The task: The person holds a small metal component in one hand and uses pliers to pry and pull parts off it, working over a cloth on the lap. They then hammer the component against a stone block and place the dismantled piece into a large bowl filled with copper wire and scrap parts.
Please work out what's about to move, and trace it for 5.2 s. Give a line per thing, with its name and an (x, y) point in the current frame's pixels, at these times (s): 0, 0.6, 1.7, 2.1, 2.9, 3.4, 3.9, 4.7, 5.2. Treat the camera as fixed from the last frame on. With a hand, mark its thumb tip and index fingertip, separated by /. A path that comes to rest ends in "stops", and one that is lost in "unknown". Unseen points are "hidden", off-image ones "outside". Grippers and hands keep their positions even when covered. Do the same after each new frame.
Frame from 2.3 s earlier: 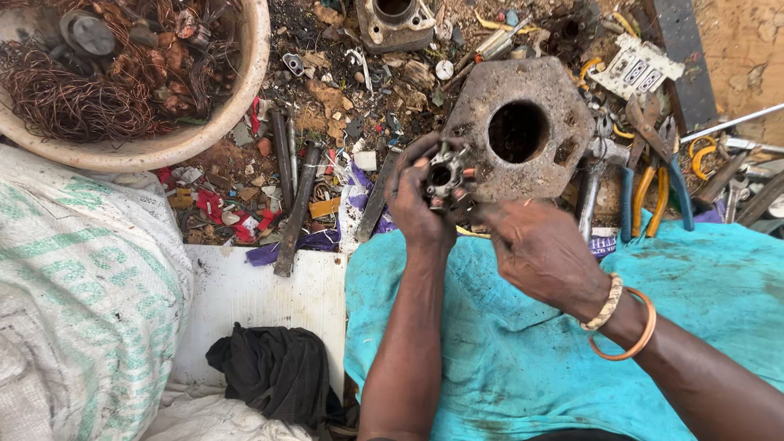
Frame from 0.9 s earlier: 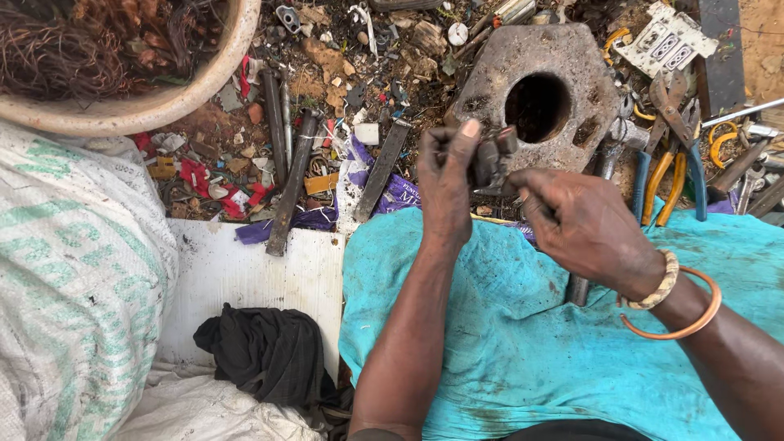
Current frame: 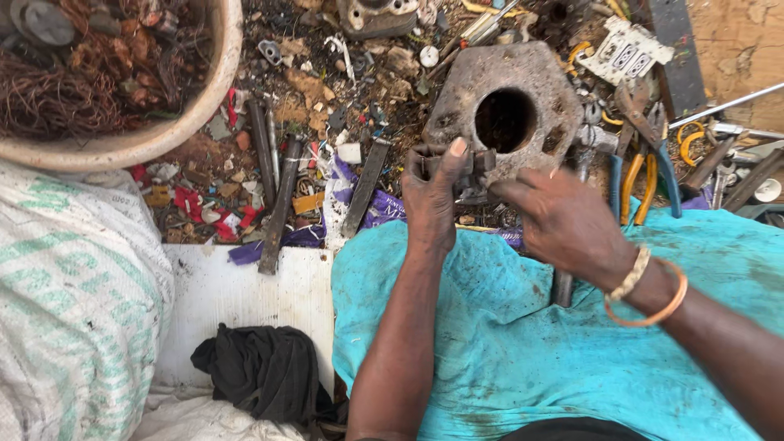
small metal stator with copper coils: (472, 172) (480, 190) (442, 191) (430, 187) (461, 180) (471, 187) (471, 191) (471, 179) (476, 178)
rusty blue-handled cutting pliers: (637, 123) (637, 123) (637, 123) (637, 123) (631, 233) (548, 281) (548, 279) (558, 275) (549, 265)
left hand: (461, 149)/(447, 149) (444, 147)/(483, 149) (406, 160)/(441, 147) (391, 153)/(432, 144) (427, 158)/(461, 142) (445, 182)/(474, 151) (449, 190)/(472, 156) (432, 139)/(483, 136) (433, 139)/(473, 138)
right hand: (521, 209)/(497, 190) (505, 221)/(525, 180) (616, 182)/(633, 156) (626, 175)/(662, 148) (627, 314)/(578, 255) (578, 350)/(562, 310) (580, 346)/(569, 331) (580, 343)/(556, 315) (578, 332)/(557, 294)

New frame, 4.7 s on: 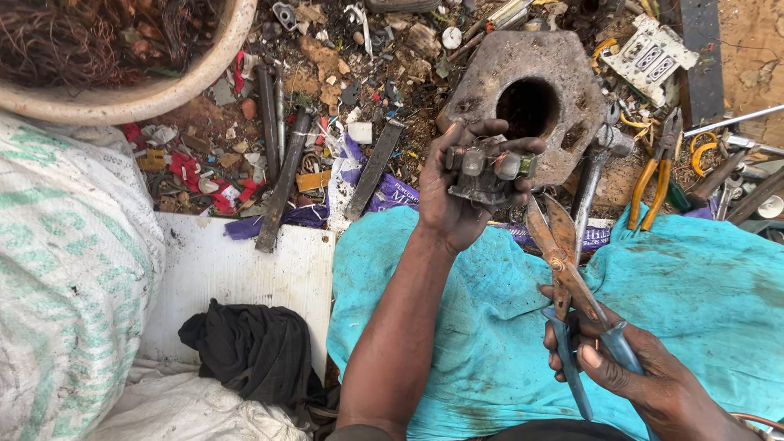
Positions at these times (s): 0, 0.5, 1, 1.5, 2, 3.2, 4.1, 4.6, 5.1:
small metal stator with copper coils: (486, 170) (490, 169) (489, 174) (475, 165) (480, 186) (482, 177) (509, 208) (485, 187) (488, 184)
rusty blue-handled cutting pliers: (566, 276) (556, 264) (567, 253) (562, 261) (560, 249) (552, 256) (570, 222) (623, 213) (620, 185)
left hand: (450, 125)/(503, 126) (449, 126)/(491, 128) (457, 130)/(487, 122) (447, 152)/(470, 133) (444, 154)/(481, 144) (449, 145)/(482, 143) (492, 169)/(512, 166) (456, 144)/(495, 152) (453, 143)/(491, 149)
right hand: (582, 345)/(556, 315) (579, 334)/(558, 294) (605, 311)/(595, 309) (588, 326)/(581, 315) (575, 299)/(579, 231) (586, 313)/(565, 294) (597, 283)/(575, 285) (648, 268)/(646, 195) (672, 251)/(654, 180)

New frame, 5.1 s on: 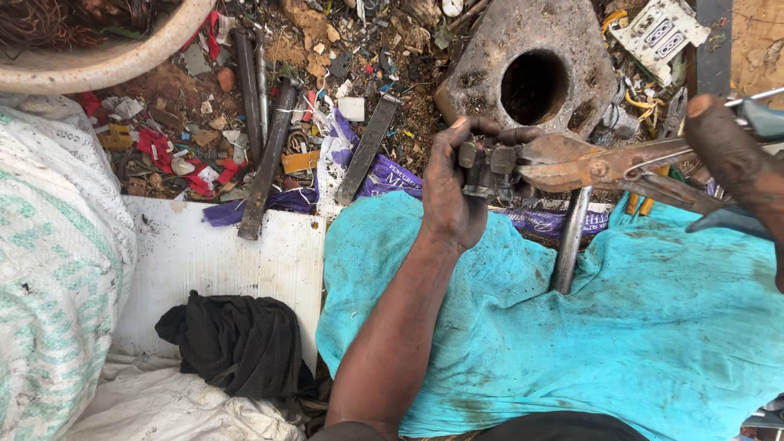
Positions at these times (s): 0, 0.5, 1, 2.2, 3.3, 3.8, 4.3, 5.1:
small metal stator with copper coils: (490, 168) (482, 168) (482, 169) (478, 173) (474, 171) (471, 167) stops
rusty blue-handled cutting pliers: (619, 169) (599, 164) (599, 159) (610, 160) (610, 164) (648, 183) (556, 255) (539, 244)
left hand: (453, 123)/(494, 131) (450, 130)/(480, 134) (450, 140)/(472, 137) (452, 133)/(481, 132) (442, 138)/(465, 135) (427, 127)/(463, 131) (423, 124)/(463, 121) (426, 130)/(468, 130)
right hand: (667, 237)/(651, 165) (652, 144)/(694, 91) (664, 196)/(671, 135) (672, 229)/(668, 170) (660, 237)/(656, 177) (667, 253)/(673, 180) (601, 324)/(574, 296) (578, 302)/(550, 285)

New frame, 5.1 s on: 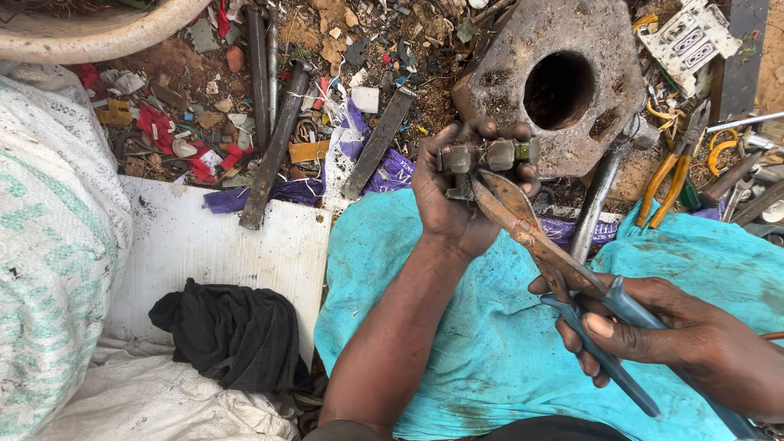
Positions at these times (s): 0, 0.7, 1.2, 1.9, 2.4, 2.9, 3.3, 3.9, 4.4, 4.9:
small metal stator with copper coils: (485, 164) (483, 145) (486, 144) (495, 136) (512, 150) (501, 166) (496, 167) (499, 178) (492, 175) (530, 158)
rusty blue-handled cutting pliers: (548, 254) (551, 228) (527, 234) (569, 239) (579, 237) (552, 265) (542, 281) (541, 289) (539, 282) (597, 231)
left hand: (441, 128)/(486, 132) (438, 123)/(481, 120) (439, 118)/(505, 118) (446, 110)/(472, 112) (475, 125)/(480, 121) (469, 162)/(481, 138) (470, 175)/(477, 133) (473, 191)/(488, 150) (444, 176)/(495, 141) (494, 152)/(524, 76)
right hand: (584, 317)/(555, 295) (555, 282)/(568, 208) (529, 289)/(554, 214) (554, 298)/(584, 239) (566, 298)/(596, 236) (552, 335)/(555, 289) (548, 351)/(533, 294) (564, 362)/(524, 323) (561, 359)/(526, 317) (627, 317)/(558, 262)

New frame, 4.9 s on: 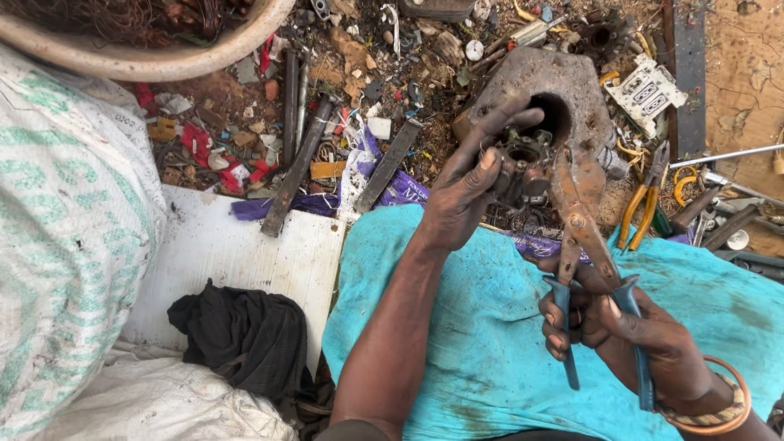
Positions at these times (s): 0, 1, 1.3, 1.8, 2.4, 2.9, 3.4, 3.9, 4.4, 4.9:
small metal stator with copper coils: (521, 168) (493, 148) (493, 150) (495, 154) (498, 163) (495, 162) (495, 161) (502, 183) (497, 175) (516, 168)
rusty blue-handled cutting pliers: (581, 235) (556, 234) (595, 240) (616, 197) (608, 187) (572, 213) (569, 215) (571, 224) (570, 219) (579, 223)
left hand: (492, 159)/(513, 104) (444, 112)/(487, 99) (449, 120)/(488, 102) (438, 124)/(503, 111) (436, 112)/(516, 111) (449, 108)/(516, 111) (449, 114)/(502, 117) (465, 123)/(524, 144) (462, 132)/(502, 136) (490, 134)/(502, 130)
right hand: (612, 306)/(549, 267) (572, 285)/(542, 277) (587, 298)/(603, 231) (660, 259)/(666, 178) (615, 258)/(639, 180) (565, 269)/(583, 208) (569, 266)/(586, 201) (597, 260)/(594, 203) (576, 267)/(587, 202) (578, 277)/(571, 227)

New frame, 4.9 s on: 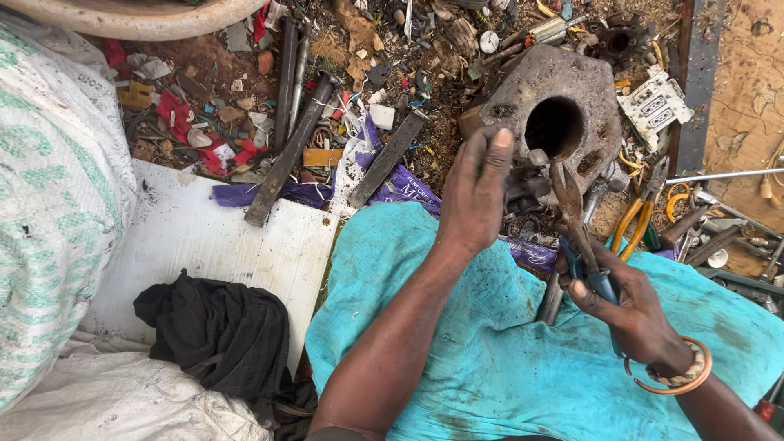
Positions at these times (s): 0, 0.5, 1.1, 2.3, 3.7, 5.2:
small metal stator with copper coils: (523, 175) (517, 176) (503, 172) (484, 155) (455, 161) (514, 174)
rusty blue-handled cutting pliers: (577, 235) (583, 234) (585, 236) (725, 174) (678, 189) (704, 203)
left hand: (502, 138)/(510, 133) (520, 142)/(513, 147) (468, 123)/(525, 139) (483, 90)/(493, 87) (481, 169)/(449, 130) (481, 177)/(476, 166)
right hand: (572, 290)/(567, 237) (581, 294)/(572, 239) (581, 296)/(558, 247) (684, 185)/(709, 191) (650, 200)/(694, 179) (540, 193)/(546, 172)

